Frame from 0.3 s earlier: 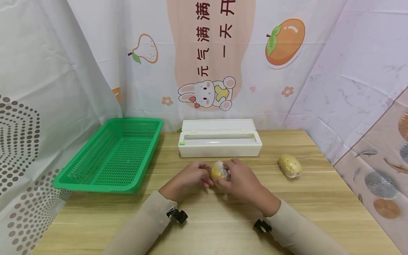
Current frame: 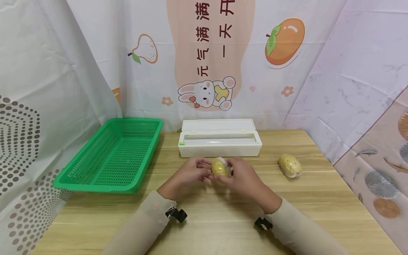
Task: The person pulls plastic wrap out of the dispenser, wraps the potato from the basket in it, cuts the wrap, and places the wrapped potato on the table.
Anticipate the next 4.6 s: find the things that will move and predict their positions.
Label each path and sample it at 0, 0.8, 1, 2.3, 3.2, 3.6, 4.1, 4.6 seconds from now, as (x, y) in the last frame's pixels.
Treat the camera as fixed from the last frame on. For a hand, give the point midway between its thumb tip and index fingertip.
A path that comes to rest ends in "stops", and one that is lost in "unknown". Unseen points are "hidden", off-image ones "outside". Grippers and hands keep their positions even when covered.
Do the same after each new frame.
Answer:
yellow potato in plastic wrap: (219, 169) (217, 167) (218, 168) (217, 180) (218, 179) (218, 180) (220, 180) (230, 180)
left hand: (211, 169) (210, 161) (209, 164) (210, 174) (212, 173) (212, 174) (214, 174) (223, 174)
right hand: (218, 172) (220, 164) (222, 166) (219, 172) (221, 170) (249, 158) (290, 154) (293, 157)

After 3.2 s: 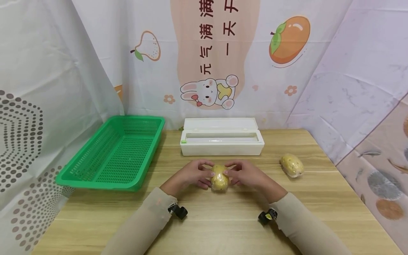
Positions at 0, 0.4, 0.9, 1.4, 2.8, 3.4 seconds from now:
yellow potato in plastic wrap: (220, 178) (220, 179) (222, 179) (231, 179) (267, 174) (279, 171)
left hand: (214, 172) (214, 173) (215, 173) (225, 173) (262, 169) (273, 168)
right hand: (223, 169) (251, 157) (293, 154) (296, 157) (296, 160) (296, 160)

